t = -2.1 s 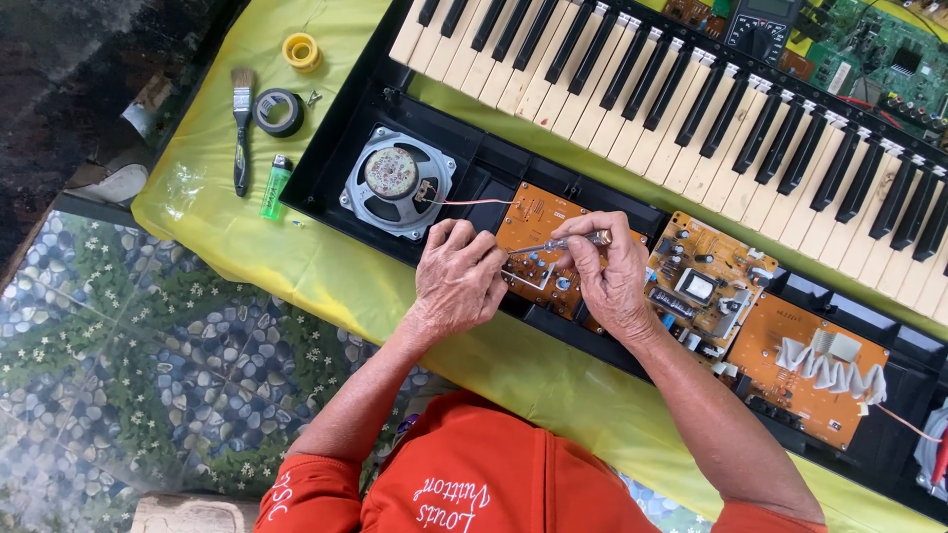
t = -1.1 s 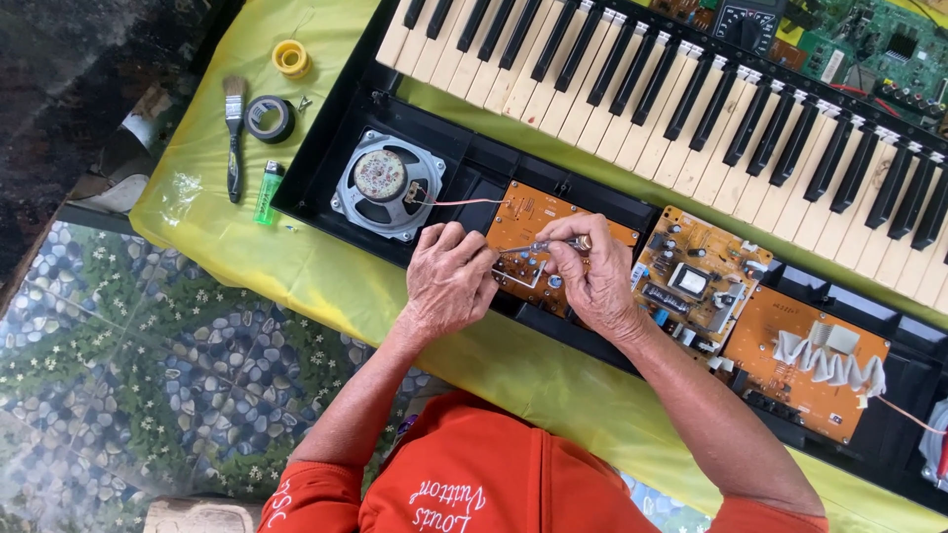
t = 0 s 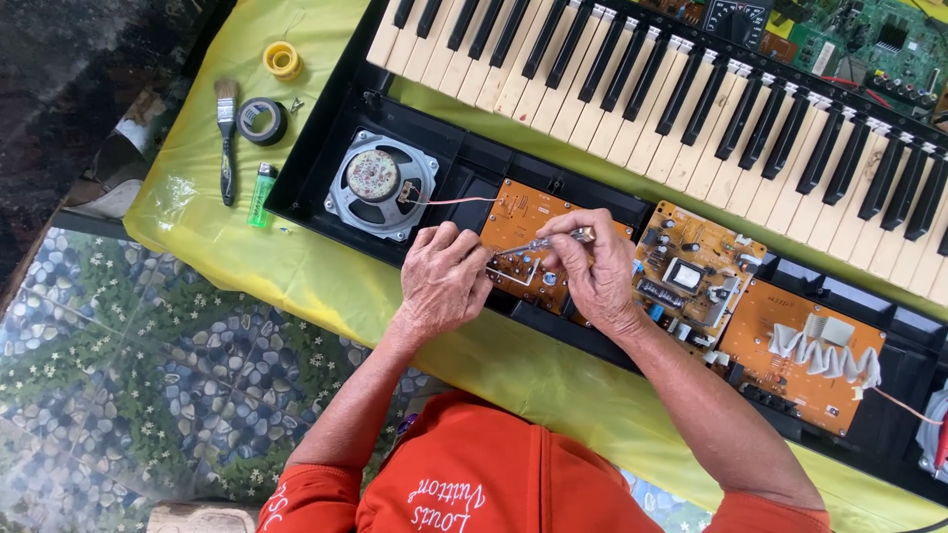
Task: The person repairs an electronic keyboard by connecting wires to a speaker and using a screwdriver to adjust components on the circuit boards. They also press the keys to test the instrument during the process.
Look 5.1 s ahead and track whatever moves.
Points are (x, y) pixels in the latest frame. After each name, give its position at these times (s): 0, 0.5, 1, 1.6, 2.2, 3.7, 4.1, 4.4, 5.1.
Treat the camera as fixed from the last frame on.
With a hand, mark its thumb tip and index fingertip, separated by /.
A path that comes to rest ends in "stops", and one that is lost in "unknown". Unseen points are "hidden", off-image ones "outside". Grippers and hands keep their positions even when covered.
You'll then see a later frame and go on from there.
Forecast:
small clear-handled screwdriver: (542, 243) (544, 239) (542, 245) (541, 243) (541, 245) (554, 267) (540, 256) (533, 264) (520, 293)
right hand: (559, 233)/(560, 232) (563, 228)/(561, 226) (554, 234)/(556, 234) (555, 233)/(554, 232) (553, 237)/(553, 235) (565, 256)/(567, 256) (548, 254)/(551, 251) (536, 258)/(541, 253) (508, 301)/(514, 289)

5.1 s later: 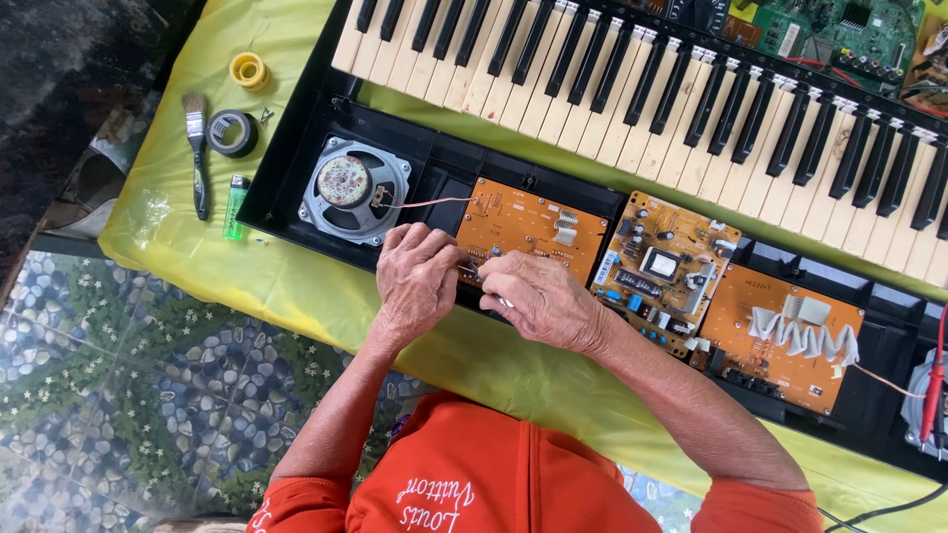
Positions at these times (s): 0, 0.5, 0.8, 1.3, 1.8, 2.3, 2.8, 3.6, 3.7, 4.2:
small clear-handled screwdriver: (490, 292) (491, 294) (493, 293) (499, 286) (485, 271) (483, 287) (488, 289) stops
left hand: (450, 260)/(465, 261) (455, 261)/(461, 265) (458, 259)/(465, 262) (456, 261)/(468, 266) (459, 261)/(472, 266) (460, 259)/(471, 265) (460, 259)/(469, 263) (453, 257)/(466, 258) (442, 234)/(465, 210) (445, 163)/(463, 118)

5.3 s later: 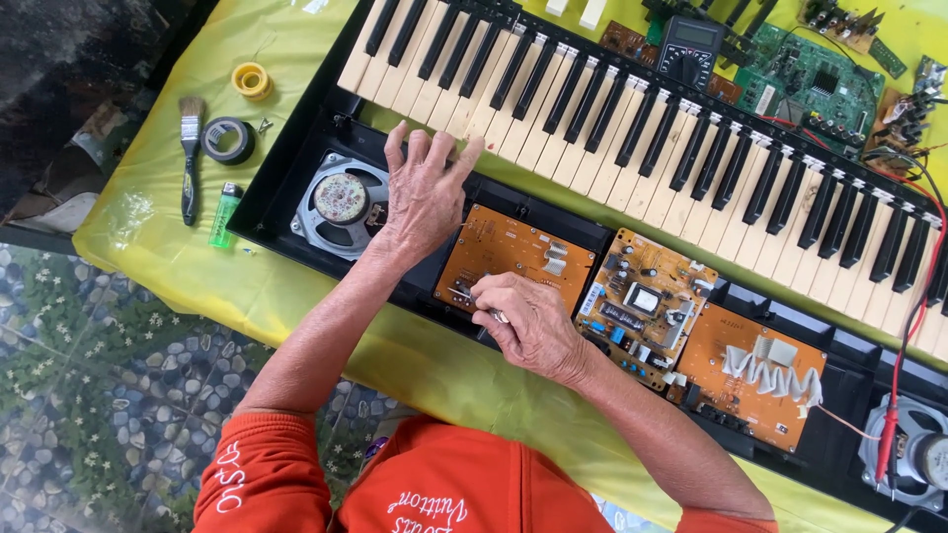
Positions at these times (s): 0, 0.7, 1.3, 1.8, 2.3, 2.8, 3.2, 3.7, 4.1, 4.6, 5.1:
left hand: (455, 177)/(475, 145) (456, 178)/(477, 153) (473, 187)/(508, 156) (478, 184)/(504, 160) (556, 151)/(537, 88) (554, 152)/(538, 87) (555, 150)/(539, 83) (557, 147)/(541, 81) (557, 145)/(543, 82) (557, 150)/(545, 85) (567, 181)/(549, 82)

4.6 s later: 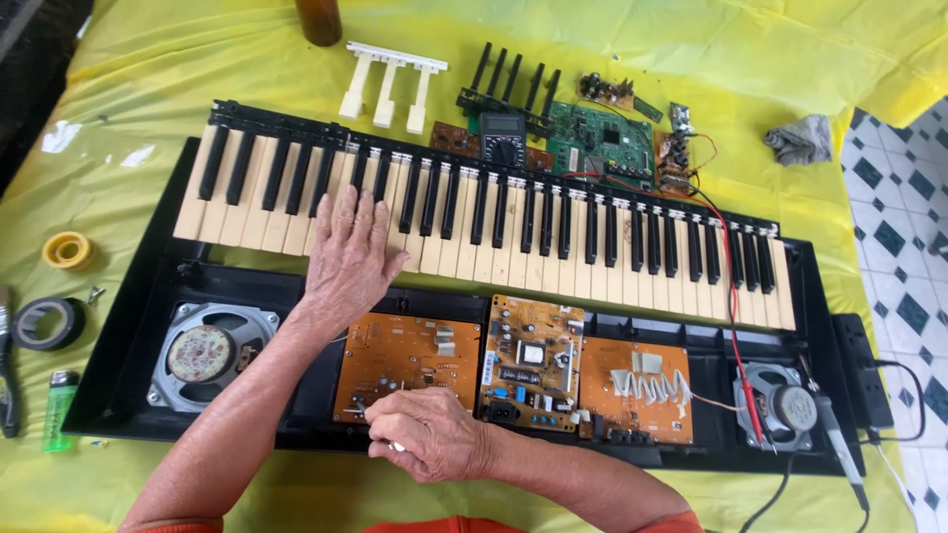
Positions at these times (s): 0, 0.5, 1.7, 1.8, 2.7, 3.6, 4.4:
left hand: (410, 256)/(382, 205) (425, 285)/(383, 205) (412, 250)/(392, 198) (413, 255)/(392, 205) (444, 274)/(424, 225) (443, 263)/(435, 229) (449, 278)/(450, 248)

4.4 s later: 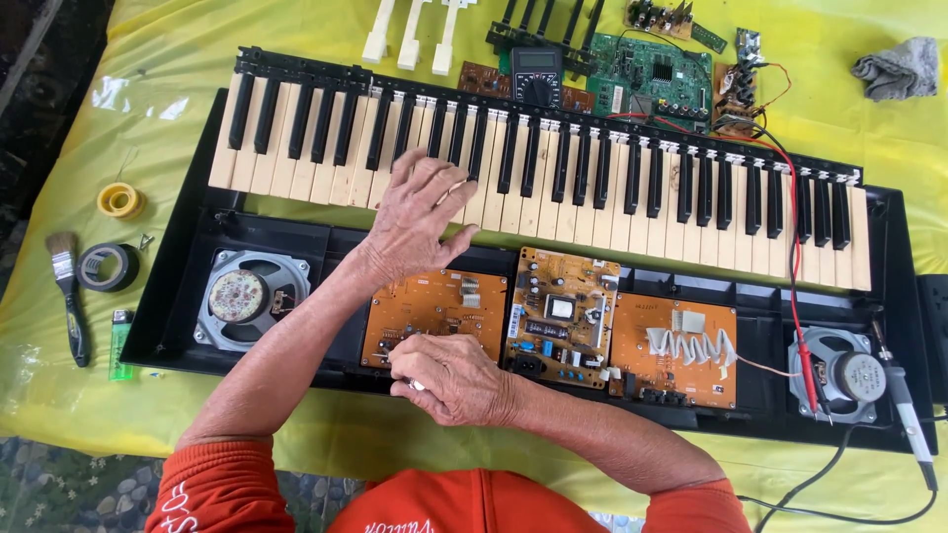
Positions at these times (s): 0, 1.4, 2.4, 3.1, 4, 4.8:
small clear-handled screwdriver: (406, 375) (403, 377) (396, 348) (398, 379) (413, 373) (421, 349)
left hand: (474, 223)/(474, 191) (471, 236)/(484, 223) (360, 369)/(359, 365) (393, 358)/(391, 337) (409, 355)/(407, 328) (406, 337)/(401, 337)
right hand: (393, 390)/(395, 376) (386, 391)/(385, 375) (401, 349)/(404, 343) (374, 392)/(379, 374) (394, 376)/(404, 362) (405, 362)/(410, 340)

